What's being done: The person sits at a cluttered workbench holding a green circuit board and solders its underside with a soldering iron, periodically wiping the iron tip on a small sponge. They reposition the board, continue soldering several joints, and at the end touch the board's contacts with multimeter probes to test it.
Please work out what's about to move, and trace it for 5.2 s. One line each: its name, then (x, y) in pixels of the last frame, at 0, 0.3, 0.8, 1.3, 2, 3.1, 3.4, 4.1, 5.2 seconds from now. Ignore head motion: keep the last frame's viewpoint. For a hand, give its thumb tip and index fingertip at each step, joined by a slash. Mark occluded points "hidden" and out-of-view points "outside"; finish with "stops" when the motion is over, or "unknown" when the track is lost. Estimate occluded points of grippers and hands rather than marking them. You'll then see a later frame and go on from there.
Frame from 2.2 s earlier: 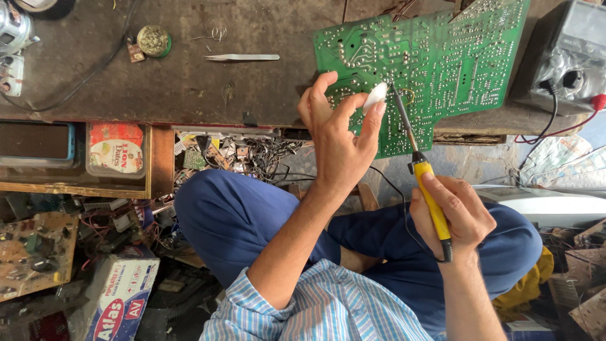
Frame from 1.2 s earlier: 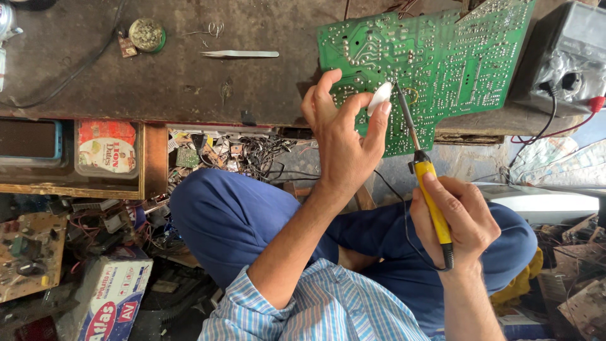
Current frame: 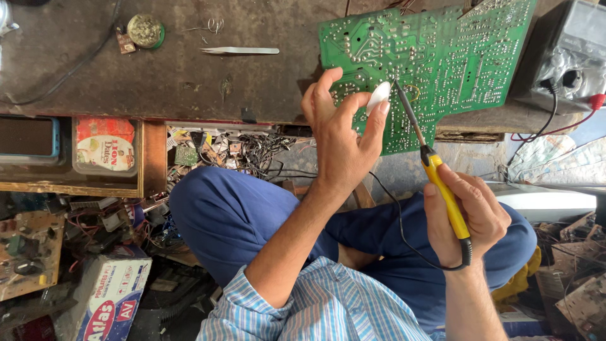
yellow-handled soldering iron: (433, 167) (435, 166) (437, 194) (353, 145) (202, 63) (461, 193) (445, 186) (431, 168) (439, 162)
small white spool of desoldering wick: (379, 95) (378, 95) (217, 170) (112, 134) (156, 46) (335, 95) (380, 98) (378, 91) (379, 92)
left hand: (384, 109)/(369, 104) (384, 106)/(370, 99) (201, 201)/(210, 174) (111, 151)/(108, 141) (156, 45)/(164, 51) (332, 111)/(326, 104) (380, 107)/(368, 101) stops
right hand: (431, 181)/(443, 171) (434, 181)/(446, 170) (445, 212)/(455, 198) (365, 166)/(377, 145) (210, 75)/(207, 55) (458, 214)/(477, 205) (445, 203)/(461, 195) (430, 183)/(444, 174) (439, 187)/(450, 170)

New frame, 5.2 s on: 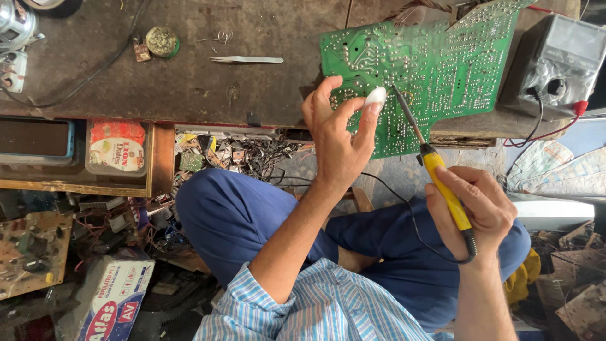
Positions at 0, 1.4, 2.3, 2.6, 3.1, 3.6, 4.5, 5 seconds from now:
yellow-handled soldering iron: (433, 163) (419, 168) (463, 192) (472, 186) (444, 187) (434, 176) (425, 168) (433, 166)
small white spool of desoldering wick: (376, 98) (375, 100) (18, 304) (146, 156) (368, 102) (374, 102) stops
left hand: (378, 107)/(368, 104) (375, 114)/(365, 110) (11, 270)/(7, 264) (137, 172)/(136, 162) (370, 111)/(360, 103) (376, 109)/(367, 104) stops
right hand: (434, 187)/(443, 170) (417, 187)/(425, 173) (460, 207)/(473, 200) (469, 206)/(482, 199) (444, 202)/(460, 193) (435, 192)/(450, 182) (427, 185)/(438, 175) (440, 181)/(449, 172)

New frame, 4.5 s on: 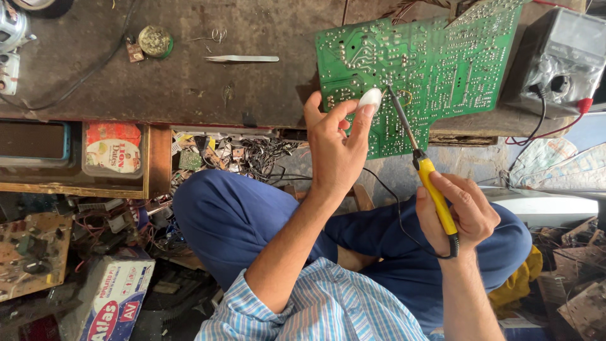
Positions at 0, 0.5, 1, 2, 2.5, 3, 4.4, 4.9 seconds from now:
yellow-handled soldering iron: (424, 169) (432, 166) (431, 167) (437, 167) (436, 163) (437, 163) (460, 203) (428, 195)
small white spool of desoldering wick: (370, 99) (373, 100) (372, 102) (374, 98) (375, 99) (375, 100) (345, 105) (367, 95)
left hand: (371, 108)/(363, 101) (373, 111)/(365, 102) (371, 112)/(364, 104) (376, 109)/(368, 102) (376, 109)/(368, 103) (371, 112)/(362, 105) (328, 122)/(323, 113) (364, 105)/(350, 107)
right hand: (426, 186)/(437, 175) (439, 181)/(449, 172) (436, 183)/(446, 173) (441, 182)/(452, 175) (440, 179)/(451, 170) (442, 180)/(451, 172) (461, 219)/(476, 213) (430, 211)/(443, 205)

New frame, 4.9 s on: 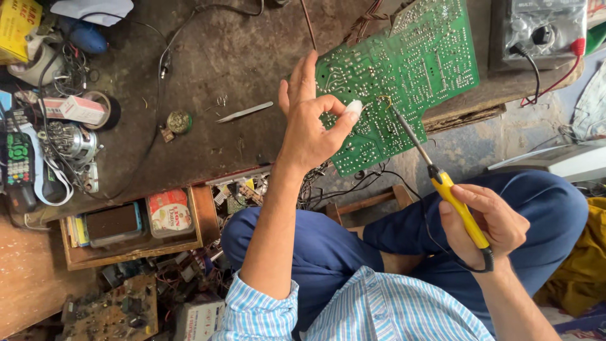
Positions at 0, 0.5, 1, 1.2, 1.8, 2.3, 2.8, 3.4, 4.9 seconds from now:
yellow-handled soldering iron: (441, 182) (420, 177) (414, 172) (414, 171) (409, 172) (410, 171) (413, 172) (414, 170) (525, 134)
small white spool of desoldering wick: (353, 109) (354, 108) (352, 106) (351, 106) (352, 106) (353, 106) (354, 105) (355, 105) (218, 141)
left hand: (352, 118)/(342, 124) (356, 116)/(344, 124) (354, 115)/(343, 121) (355, 115)/(344, 121) (355, 115)/(342, 121) (356, 115)/(345, 122) (357, 114)/(347, 120) (356, 114)/(346, 121) (303, 123)/(274, 97)
right hand: (449, 197)/(459, 188) (428, 189)/(439, 180) (421, 184)/(430, 177) (421, 184)/(429, 176) (416, 184)/(424, 176) (418, 185)/(426, 176) (421, 186)/(428, 176) (422, 183)/(428, 175) (543, 179)/(551, 158)

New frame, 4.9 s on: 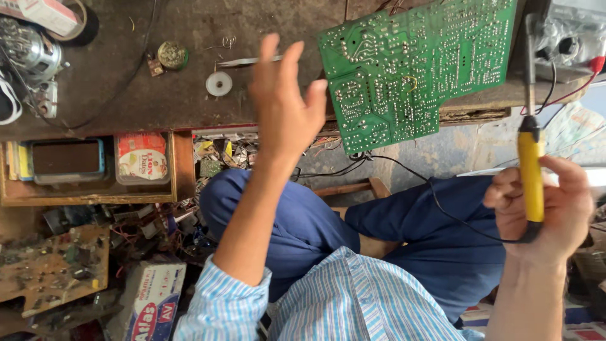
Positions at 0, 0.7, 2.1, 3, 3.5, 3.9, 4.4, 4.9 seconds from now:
yellow-handled soldering iron: (529, 138) (473, 144) (457, 137) (458, 137) (458, 136) (457, 135) (481, 122) (471, 127)
left hand: (317, 85)/(295, 47) (379, 68)/(344, 10) (380, 67)/(347, 3) (378, 66)/(349, 4) stops
right hand: (537, 183)/(547, 165) (480, 160)/(494, 147) (460, 152)/(469, 141) (463, 152)/(470, 142) (460, 152)/(469, 141) (458, 148)/(467, 141) (486, 134)/(494, 121) (477, 138)/(484, 129)

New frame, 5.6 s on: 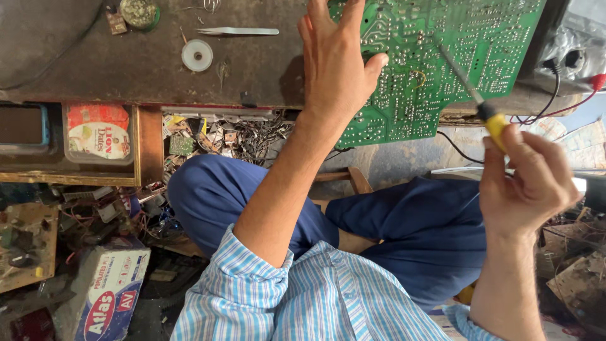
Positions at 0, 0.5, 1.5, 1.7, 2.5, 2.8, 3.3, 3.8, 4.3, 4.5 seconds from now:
yellow-handled soldering iron: (492, 121) (464, 137) (501, 125) (471, 135) (466, 133) (554, 112) (516, 174) (387, 133) hidden hidden
left hand: (381, 57)/outside (381, 57)/outside (381, 55)/outside (380, 55)/outside (382, 53)/outside (380, 56)/outside (376, 51)/outside (257, 208)/(237, 166) (138, 261)/(142, 213) (163, 239)/(179, 188)
right hand: (496, 141)/(509, 132) (466, 150)/(478, 140) (492, 143)/(511, 135) (472, 149)/(484, 142) (469, 153)/(479, 141) (539, 133)/(561, 128) (485, 180)/(497, 174) (384, 123)/(390, 116) (416, 109)/(421, 109) (514, 148)/(490, 150)

